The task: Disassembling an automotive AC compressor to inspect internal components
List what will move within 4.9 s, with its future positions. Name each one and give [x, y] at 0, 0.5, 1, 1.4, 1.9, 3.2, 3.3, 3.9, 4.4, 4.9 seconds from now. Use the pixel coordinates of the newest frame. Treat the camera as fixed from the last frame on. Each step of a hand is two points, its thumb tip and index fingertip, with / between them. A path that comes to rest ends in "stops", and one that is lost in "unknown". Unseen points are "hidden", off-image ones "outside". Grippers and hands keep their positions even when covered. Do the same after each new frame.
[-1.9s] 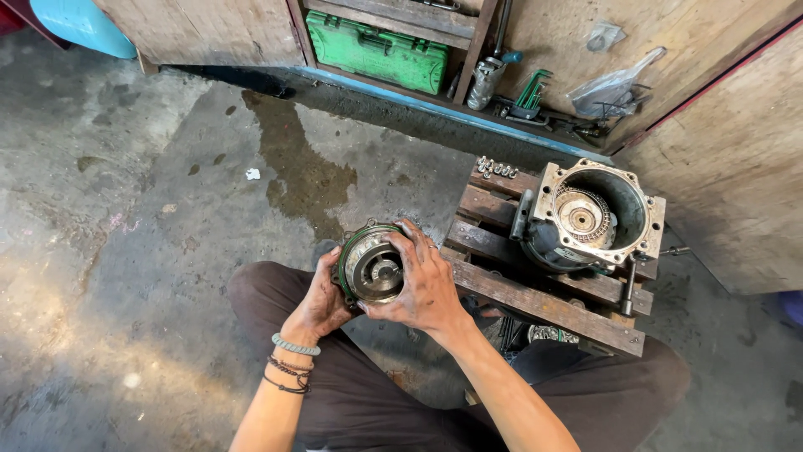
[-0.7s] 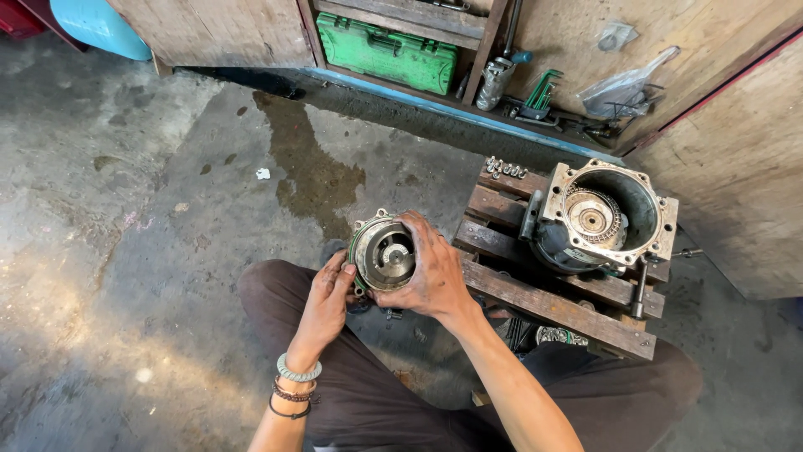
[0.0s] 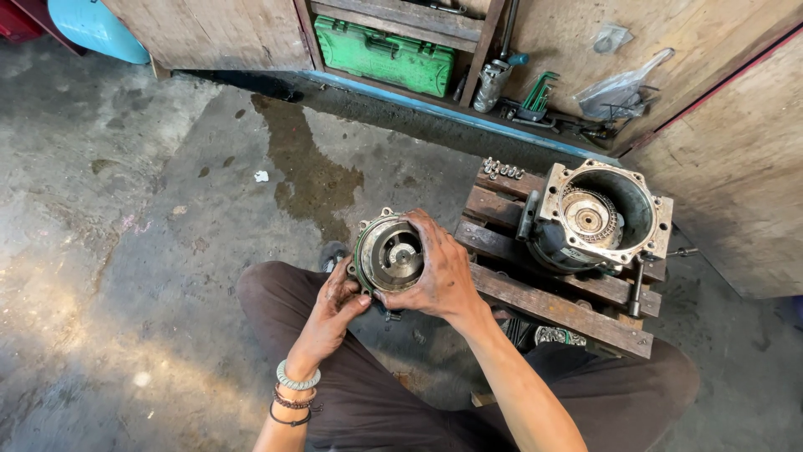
round metal compressor cover with rotor and green rim: [389, 256] [383, 256] [381, 256] [381, 257] [383, 262] [389, 262] [389, 262] [390, 266] [389, 266] [371, 253]
left hand: [365, 300]/[355, 259] [385, 267]/[370, 246] [396, 283]/[370, 251] [380, 266]/[365, 250] [376, 263]/[363, 253] [398, 295]/[374, 257] [399, 297]/[374, 256] [376, 255]/[371, 265] [393, 281]/[370, 260] [363, 262]/[347, 241]
right hand: [379, 292]/[400, 219] [374, 289]/[390, 217] [383, 288]/[387, 214] [386, 309]/[392, 205] [391, 278]/[404, 207] [409, 265]/[397, 234] [409, 264]/[397, 234] [409, 299]/[426, 253] [412, 289]/[420, 251] [415, 268]/[414, 224]

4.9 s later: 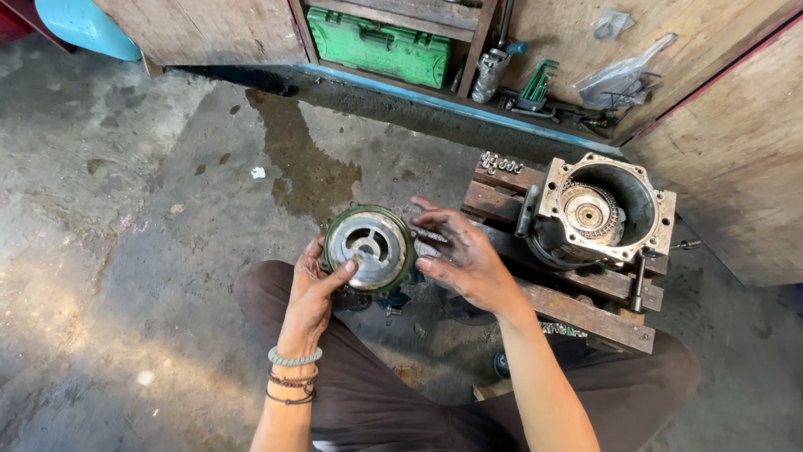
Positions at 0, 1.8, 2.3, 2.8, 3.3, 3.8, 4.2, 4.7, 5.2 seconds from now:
round metal compressor cover with rotor and green rim: [369, 250] [386, 269] [391, 263] stops
left hand: [361, 260]/[344, 239] [382, 270]/[370, 273] [393, 266]/[373, 267] [389, 269]/[367, 274] [386, 274]/[369, 254] stops

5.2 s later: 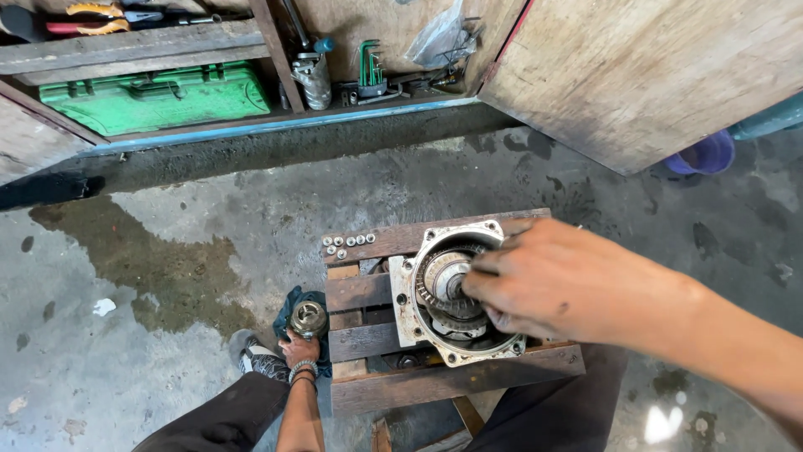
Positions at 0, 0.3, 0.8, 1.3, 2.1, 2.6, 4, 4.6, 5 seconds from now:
thrust needle bearing ring: [450, 276] [457, 279] [531, 271] [526, 365] outside outside outside outside [507, 449]
left hand: [314, 335]/[286, 327] [313, 334]/[285, 327] [253, 307]/[246, 318] [280, 383]/[282, 352] outside outside outside outside outside/[472, 421]
right hand: [508, 310]/[498, 284] [510, 274]/[498, 255] [581, 252]/[570, 237] [582, 337]/[572, 331] outside/[616, 443] outside/[637, 449] outside/[594, 443] outside/[551, 450] [530, 404]/[511, 395]

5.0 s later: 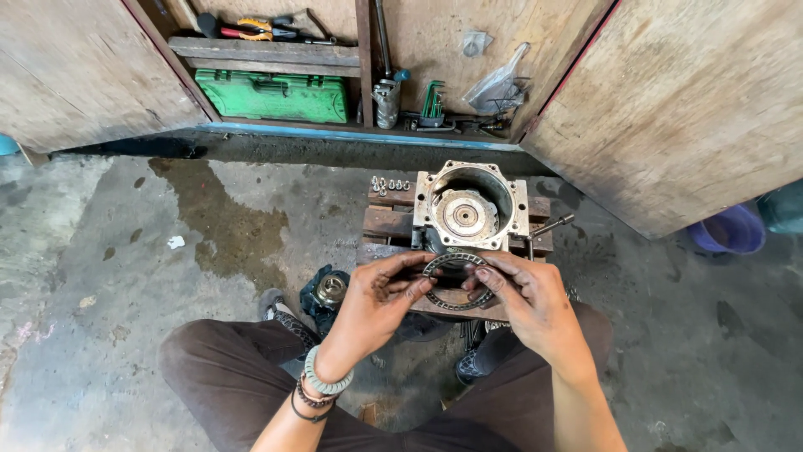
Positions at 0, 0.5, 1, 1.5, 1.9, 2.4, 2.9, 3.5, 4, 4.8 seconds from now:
thrust needle bearing ring: [457, 280] [457, 268] [410, 282] [415, 278] [448, 284] [397, 295] [256, 238] [314, 293] [328, 310] [340, 316]
left hand: [435, 281]/[438, 259] [429, 299]/[434, 286] [353, 283]/[362, 272] [351, 285]/[347, 281] [367, 300]/[364, 296] [368, 305]/[370, 294] [241, 255]/[243, 255] [305, 302]/[305, 305] [316, 317]/[317, 316] [325, 313]/[326, 317]
right hand: [479, 269]/[469, 269] [489, 268]/[481, 252] [439, 275]/[433, 274] [444, 271]/[433, 267] [479, 284]/[476, 282] [427, 304]/[421, 293] [475, 301]/[471, 295] [476, 307]/[478, 303] [494, 311]/[496, 307] [497, 316]/[496, 310]

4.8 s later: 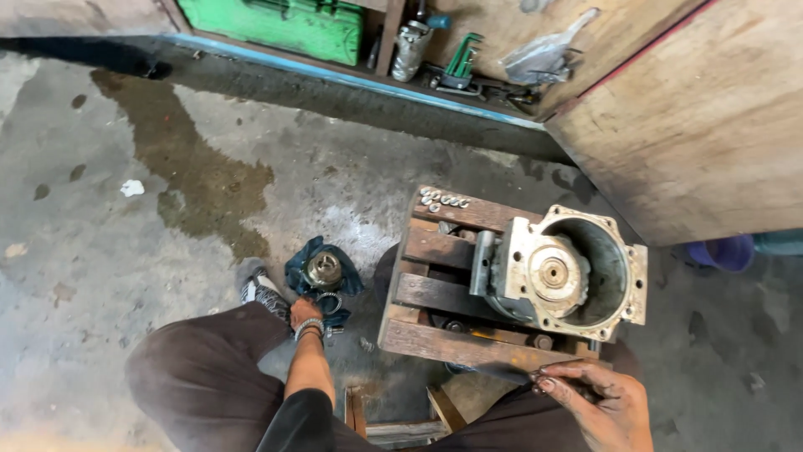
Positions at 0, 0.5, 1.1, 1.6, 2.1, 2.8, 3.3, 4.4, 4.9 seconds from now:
thrust needle bearing ring: [327, 303] [332, 304] [340, 305] [337, 298] [338, 299] [330, 299] [326, 286] stops
left hand: [312, 299]/[311, 302] [315, 302]/[315, 304] [311, 301]/[306, 300] [330, 305]/[323, 309] [334, 303]/[327, 303] [318, 303]/[313, 304] [309, 287]/[307, 296] [324, 292]/[315, 298] [326, 291]/[315, 294]
right hand: [549, 385]/[546, 375] [558, 391]/[552, 382] [632, 384]/[626, 365] [618, 378]/[609, 365] [613, 374]/[607, 362] [622, 384]/[614, 372] [620, 391]/[611, 379] [608, 390]/[597, 377] [613, 391]/[600, 379]

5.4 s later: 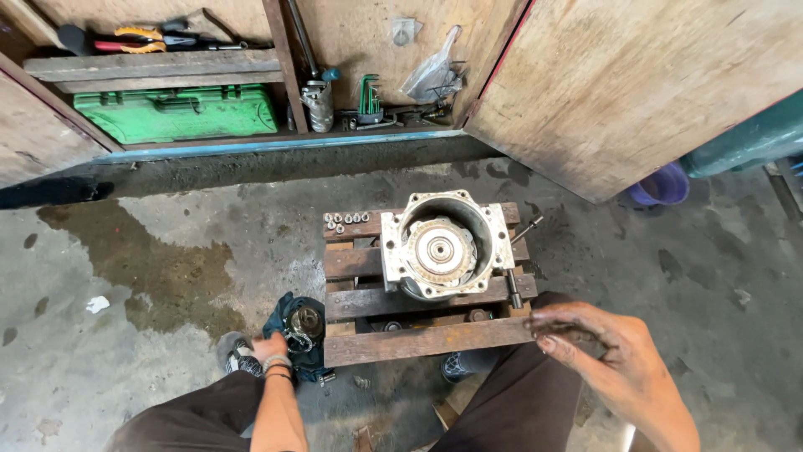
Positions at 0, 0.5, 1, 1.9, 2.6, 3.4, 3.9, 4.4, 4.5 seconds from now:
left hand: [274, 327]/[258, 336] [248, 299]/[232, 288] [295, 313]/[285, 294] [297, 313]/[287, 296] [298, 314]/[288, 299] [295, 314]/[286, 299] [293, 312]/[284, 298] [284, 315]/[273, 300] [284, 314]/[273, 299]
right hand: [544, 343]/[534, 319] [464, 285]/[435, 246] [459, 274]/[422, 253] [460, 262]/[430, 252] [461, 274]/[414, 252] [454, 285]/[421, 254] [446, 366]/[404, 230] [444, 322]/[394, 221] [445, 321]/[395, 221]

